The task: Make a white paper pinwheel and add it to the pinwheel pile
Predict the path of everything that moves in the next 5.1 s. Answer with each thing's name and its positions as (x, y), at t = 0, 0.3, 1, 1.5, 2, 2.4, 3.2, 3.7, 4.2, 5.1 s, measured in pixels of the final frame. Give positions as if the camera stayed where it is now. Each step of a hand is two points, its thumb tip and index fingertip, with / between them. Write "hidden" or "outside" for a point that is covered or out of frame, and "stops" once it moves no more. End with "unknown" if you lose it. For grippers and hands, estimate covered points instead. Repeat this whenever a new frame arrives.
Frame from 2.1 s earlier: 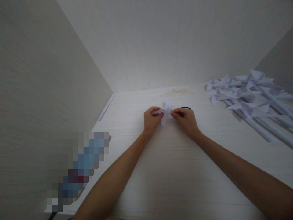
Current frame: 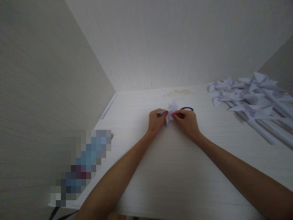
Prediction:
left hand: (167, 111)/(167, 115) (167, 111)/(166, 117) (170, 116)/(171, 113) (168, 115)/(171, 113) (167, 116)/(171, 114) (164, 115)/(168, 117) (170, 117)/(169, 117) stops

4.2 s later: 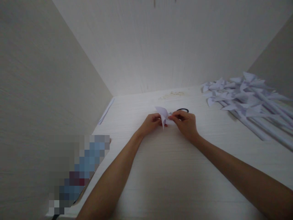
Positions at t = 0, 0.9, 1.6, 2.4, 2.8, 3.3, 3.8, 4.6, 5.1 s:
left hand: (165, 120)/(168, 120) (164, 121)/(166, 121) (165, 123)/(164, 123) (164, 122)/(165, 125) (163, 123)/(165, 127) (164, 124)/(165, 127) (163, 123)/(165, 126) (163, 122)/(163, 127) (163, 122)/(163, 128)
right hand: (169, 117)/(171, 119) (167, 118)/(169, 119) (167, 122)/(165, 122) (167, 118)/(167, 120) (167, 119)/(167, 121) stops

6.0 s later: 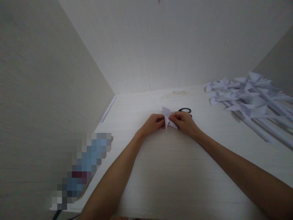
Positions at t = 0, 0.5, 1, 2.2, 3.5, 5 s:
white paper pinwheel head: (168, 118) (167, 118) (167, 118) (162, 113) (166, 115) (171, 115)
left hand: (166, 122)/(166, 125) (165, 121)/(166, 124) (166, 123)/(168, 125) (163, 117)/(163, 116) (164, 119)/(164, 117) (170, 120)/(168, 115)
right hand: (170, 118)/(170, 122) (171, 117)/(170, 116) (170, 117)/(169, 119) (177, 110)/(176, 110) (168, 121)/(169, 112) (170, 118)/(171, 117)

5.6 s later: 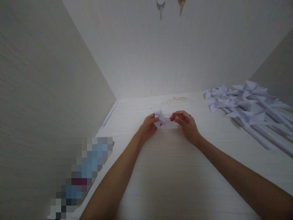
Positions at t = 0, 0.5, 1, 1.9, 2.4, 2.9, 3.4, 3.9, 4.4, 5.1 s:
white paper pinwheel head: (161, 120) (164, 128) (164, 128) (134, 143) (140, 140) (151, 129) (160, 129) (160, 130) (162, 128) (165, 126)
rolled white paper stick: (110, 114) (110, 114) (110, 114) (110, 114) (136, 122) (177, 133) (178, 139) (186, 146) (191, 152) (193, 153)
left hand: (161, 119)/(162, 116) (161, 124)/(165, 123) (162, 126)/(165, 123) (148, 114)/(156, 120) (138, 126)/(146, 130) (149, 126)/(154, 128) (158, 124)/(161, 126) (157, 124)/(159, 126) (160, 123)/(160, 124) (162, 124)/(165, 125)
right hand: (176, 118)/(174, 116) (168, 124)/(169, 127) (168, 124)/(169, 127) (113, 116)/(110, 116) (133, 117)/(129, 116) (171, 125)/(169, 125) (172, 127)/(167, 122) (174, 127)/(173, 125) (171, 127)/(168, 123) (173, 123)/(169, 122)

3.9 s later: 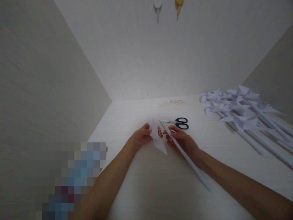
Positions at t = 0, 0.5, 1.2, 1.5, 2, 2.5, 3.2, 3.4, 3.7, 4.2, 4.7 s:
white paper pinwheel head: (156, 135) (159, 134) (161, 132) (161, 132) stops
rolled white paper stick: (183, 153) (188, 159) (190, 161) (190, 162) (189, 164) (187, 166) (187, 172) (187, 172) (186, 172) (185, 173) (188, 169)
left hand: (153, 130)/(155, 131) (156, 129)/(157, 129) (158, 130)/(161, 130) (158, 131)/(161, 129) (159, 131)/(162, 130) (159, 131)/(163, 129) stops
right hand: (170, 133)/(170, 130) (167, 133)/(164, 128) (170, 129)/(166, 127) (168, 131)/(165, 127) (169, 132)/(166, 126) (169, 133)/(168, 127) (168, 134)/(169, 131) (168, 135)/(169, 131) (168, 135)/(169, 131) (168, 134)/(169, 131) (167, 133)/(168, 129)

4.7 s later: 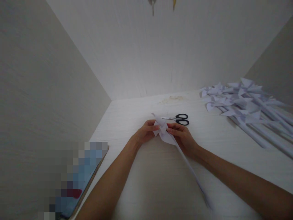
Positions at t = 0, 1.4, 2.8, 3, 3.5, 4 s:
rolled white paper stick: (188, 164) (192, 159) (194, 163) stops
left hand: (160, 128)/(163, 126) (162, 127)/(165, 126) (162, 129)/(166, 130) stops
right hand: (166, 129)/(167, 126) (171, 125)/(171, 121) (170, 125)/(171, 125) stops

